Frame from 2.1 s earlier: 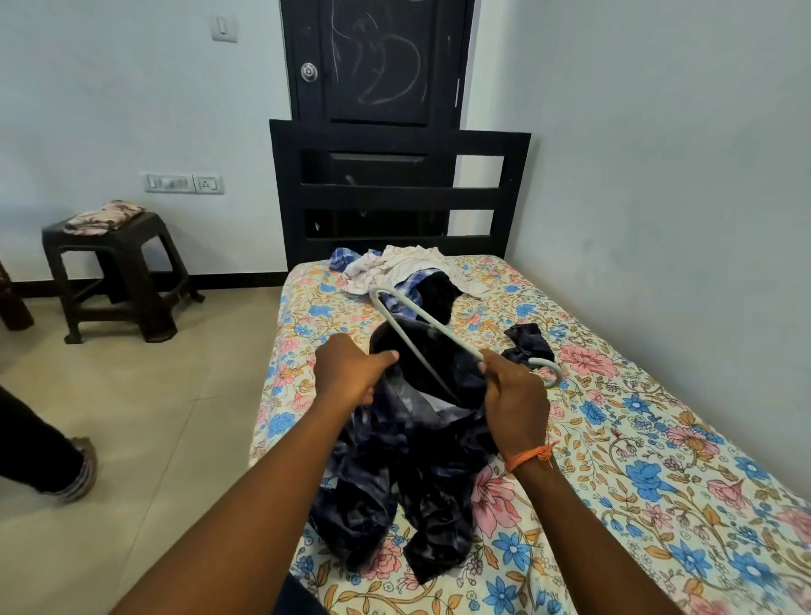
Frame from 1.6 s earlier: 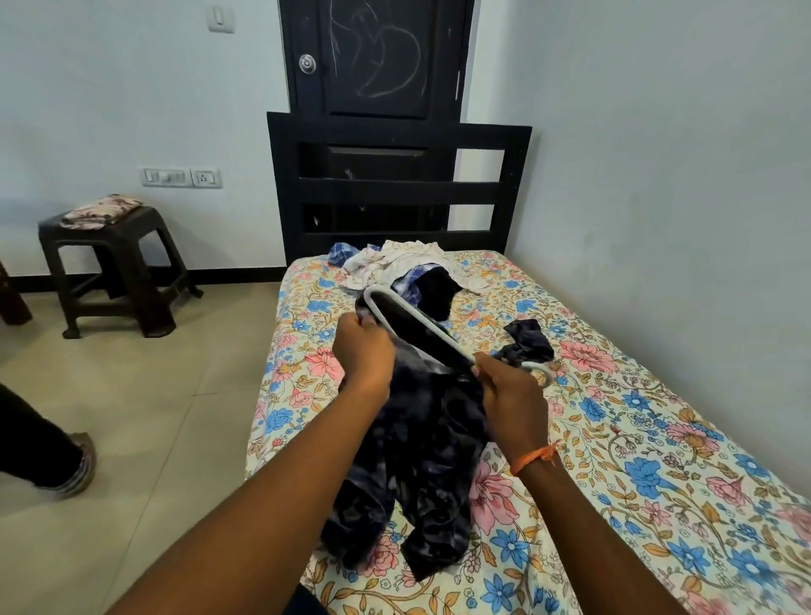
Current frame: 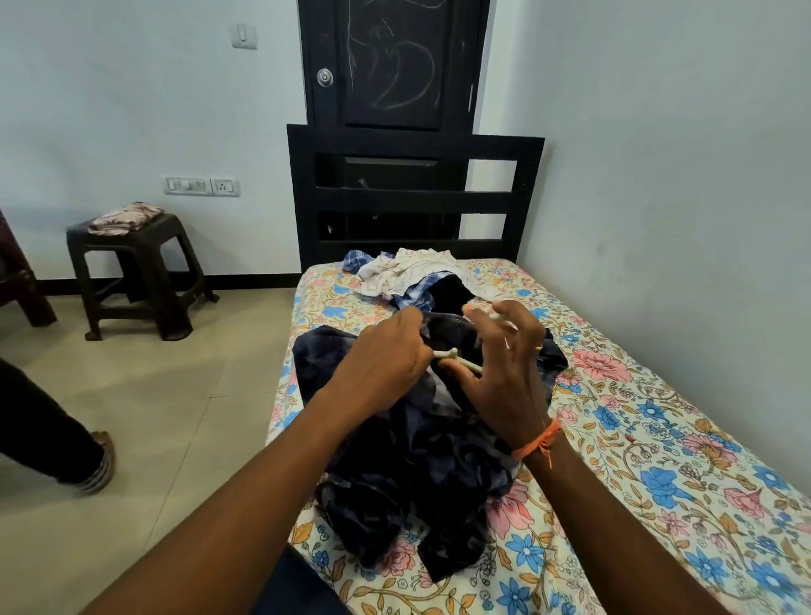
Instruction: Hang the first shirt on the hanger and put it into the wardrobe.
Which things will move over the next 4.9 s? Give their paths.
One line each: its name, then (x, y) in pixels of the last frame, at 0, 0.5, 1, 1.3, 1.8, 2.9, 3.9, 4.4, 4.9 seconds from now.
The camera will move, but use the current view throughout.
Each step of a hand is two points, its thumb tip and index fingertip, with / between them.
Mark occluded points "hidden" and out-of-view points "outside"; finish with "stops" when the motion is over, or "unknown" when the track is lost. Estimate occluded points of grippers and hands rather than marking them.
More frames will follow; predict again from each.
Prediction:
dark mottled shirt: (418, 450) (403, 441) (406, 432) (393, 419) (309, 337) outside hidden hidden hidden
white plastic hanger: (454, 355) (442, 350) (438, 278) (411, 239) (381, 160) outside hidden hidden hidden
left hand: (423, 337)/(414, 340) (396, 303)/(390, 310) (369, 284)/(358, 290) (382, 320)/(346, 349) (346, 249)/(327, 268) outside unknown
right hand: (442, 352)/(470, 306) (436, 313)/(434, 335) (427, 227)/(436, 258) (390, 180)/(409, 224) (353, 95)/(354, 128) unknown

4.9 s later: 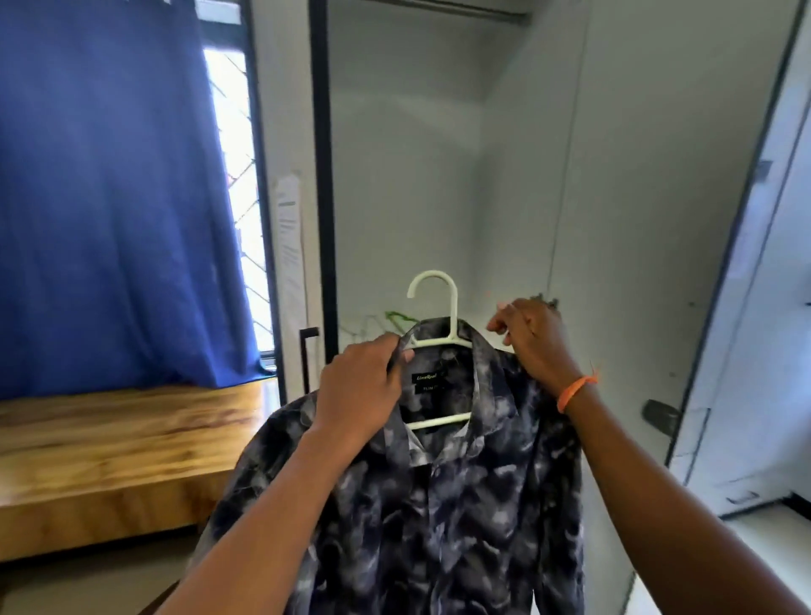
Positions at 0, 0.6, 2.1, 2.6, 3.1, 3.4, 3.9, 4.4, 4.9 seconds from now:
dark mottled shirt: (424, 533) (499, 383) (484, 169) (491, 148) (498, 153) (502, 161) (513, 195) (513, 195) hidden
white plastic hanger: (440, 341) (499, 252) (480, 73) (493, 54) (499, 59) (498, 64) hidden hidden hidden
left hand: (409, 344)/(397, 353) (469, 258)/(456, 255) (480, 100)/(471, 108) (490, 97)/(485, 94) (494, 104)/(488, 103) (489, 121)/(488, 111) (441, 236)/(437, 240) (401, 304)/(406, 319) (365, 356)/(379, 359)
right hand: (503, 299)/(491, 331) (547, 274)/(565, 287) (510, 70)/(525, 64) (520, 54)/(532, 51) (524, 62)/(528, 61) (506, 99)/(515, 81) (460, 249)/(463, 242) (439, 310)/(432, 317) (411, 339)/(400, 344)

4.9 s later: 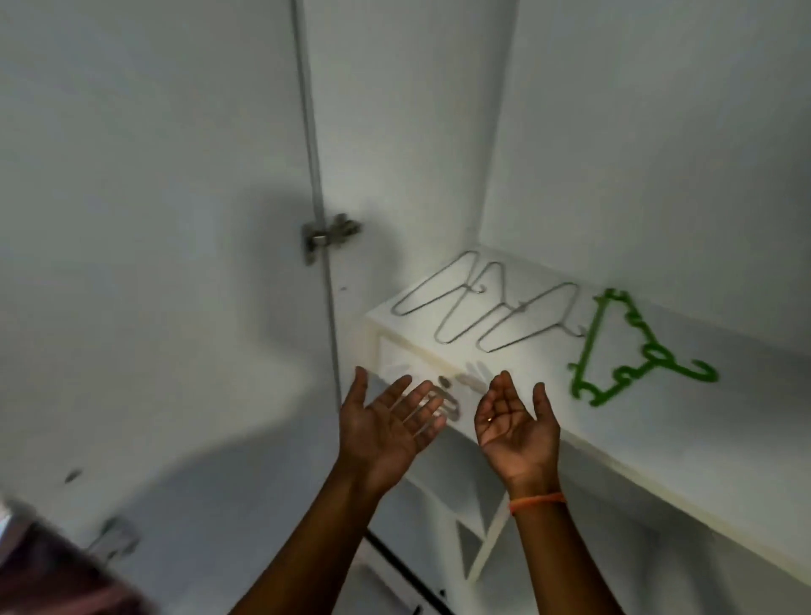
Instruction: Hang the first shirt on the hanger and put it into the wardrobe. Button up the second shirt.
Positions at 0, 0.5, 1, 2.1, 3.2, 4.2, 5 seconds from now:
left hand: (373, 366)/(421, 381) outside/(33, 575) outside unknown
right hand: (531, 380)/(500, 375) (114, 528)/(76, 566) outside unknown

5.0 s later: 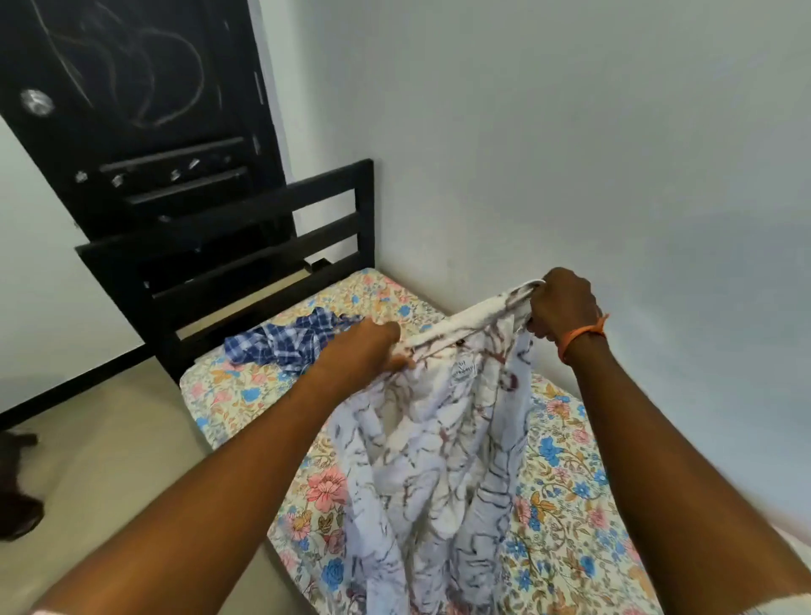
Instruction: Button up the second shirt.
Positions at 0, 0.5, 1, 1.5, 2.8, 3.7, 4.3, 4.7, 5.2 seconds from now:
white shirt with brown pattern: (437, 463) (411, 441) (415, 472) (416, 471) (445, 482) (435, 484) (432, 478) (432, 486) (433, 488)
left hand: (410, 364)/(388, 343) (386, 371)/(370, 365) (405, 530)/(390, 529) (392, 526)/(369, 527) (448, 548)/(454, 551) (461, 543)/(461, 548) (453, 537)/(455, 545) (463, 532)/(466, 538) (465, 534)/(470, 544)
right hand: (541, 300)/(539, 307) (435, 340)/(453, 331) (432, 490)/(458, 484) (438, 508)/(442, 504) (520, 500)/(522, 505) (494, 536)/(494, 538) (491, 511)/(500, 525) (476, 534)/(484, 544) (478, 532)/(483, 538)

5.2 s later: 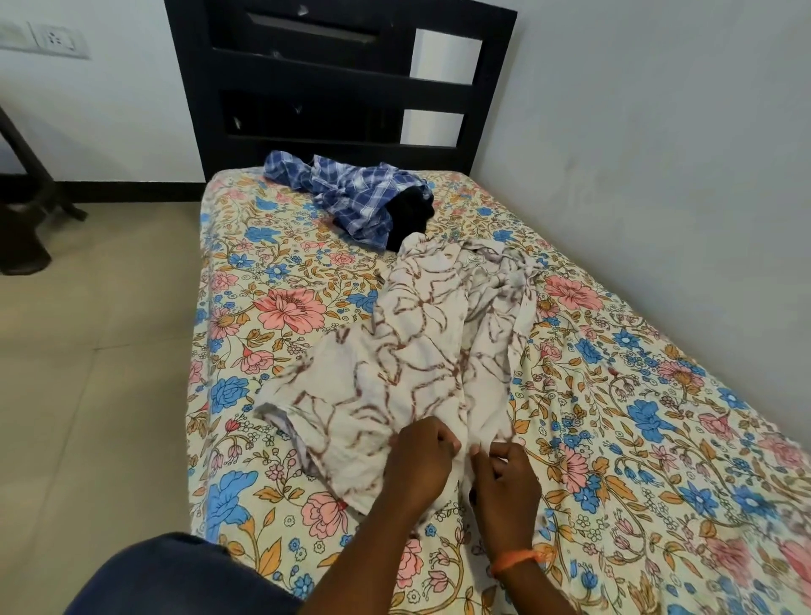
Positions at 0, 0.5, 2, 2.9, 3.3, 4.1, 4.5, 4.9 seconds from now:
left hand: (453, 437)/(455, 449) (446, 441)/(456, 454) (456, 444)/(456, 456) (440, 435)/(442, 445) (444, 443)/(447, 451) (429, 391)/(434, 387) (433, 413)/(434, 417) (436, 406)/(443, 414)
right hand: (478, 446)/(482, 458) (455, 452)/(454, 451) (449, 458)/(454, 456) (452, 454)/(458, 448) (452, 455)/(457, 454) (449, 395)/(472, 417) (474, 406)/(476, 425) (477, 417)/(469, 426)

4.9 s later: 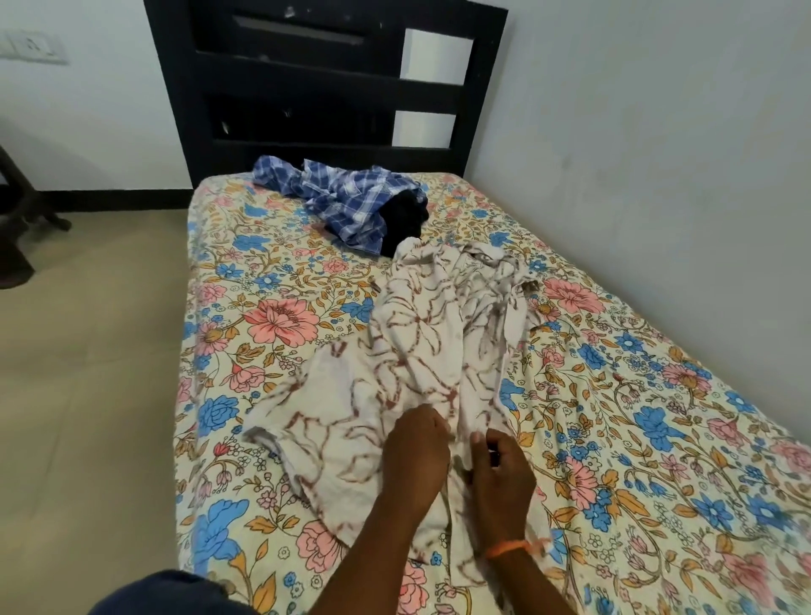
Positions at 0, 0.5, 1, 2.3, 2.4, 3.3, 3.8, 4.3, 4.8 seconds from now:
white shirt with brown pattern: (424, 380) (421, 388) (422, 385) (424, 384) (424, 385) (425, 386) (428, 386) (430, 396) (425, 400)
left hand: (437, 421)/(445, 429) (443, 436)/(449, 452) (439, 433)/(445, 441) (440, 436)/(442, 457) (443, 433)/(443, 454) (445, 430)/(446, 440) (460, 432)/(463, 438) (431, 487)/(409, 473) (382, 527)/(380, 528)
right hand: (481, 433)/(473, 443) (456, 446)/(449, 451) (452, 449)/(445, 449) (443, 453)/(445, 449) (443, 451)/(447, 449) (459, 433)/(452, 445) (464, 428)/(451, 446) (420, 499)/(453, 492) (444, 497)/(444, 511)

